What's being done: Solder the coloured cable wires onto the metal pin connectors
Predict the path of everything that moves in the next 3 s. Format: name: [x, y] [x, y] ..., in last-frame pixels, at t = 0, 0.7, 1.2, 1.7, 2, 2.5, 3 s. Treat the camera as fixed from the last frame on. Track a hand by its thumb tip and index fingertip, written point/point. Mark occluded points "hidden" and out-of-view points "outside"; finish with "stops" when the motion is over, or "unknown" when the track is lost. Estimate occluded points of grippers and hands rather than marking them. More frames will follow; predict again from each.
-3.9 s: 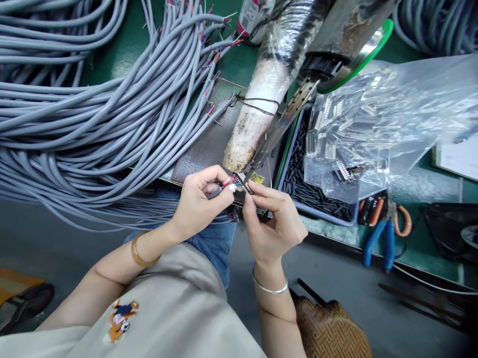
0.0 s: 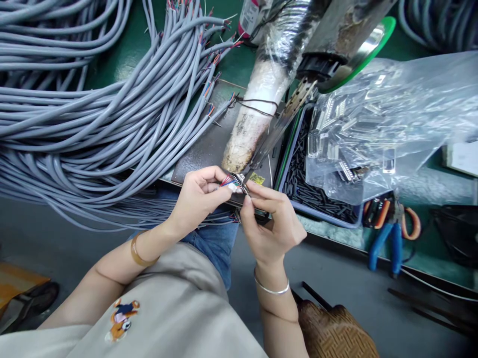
metal pin connector: [240, 183] [242, 181] [241, 193] [246, 219] [247, 211] [249, 214] [248, 210]
grey cable with coloured wire ends: [228, 182] [229, 180] [227, 198] [228, 211] [231, 218] [236, 228] [240, 220]
thin solder wire: [270, 169] [268, 168] [268, 175] [264, 184] [275, 190] [273, 189] [277, 194]
left hand: [243, 189]/[229, 191] [253, 186]/[230, 189] [246, 210]/[230, 205] [232, 218]/[227, 207] [229, 228]/[228, 219] [235, 236]/[235, 242] [239, 223]/[235, 224]
right hand: [245, 198]/[246, 207] [243, 195]/[244, 200] [248, 204]/[250, 208] [241, 227]/[243, 233] [265, 227]/[266, 233] [250, 218]/[256, 226] [249, 224]/[244, 222]

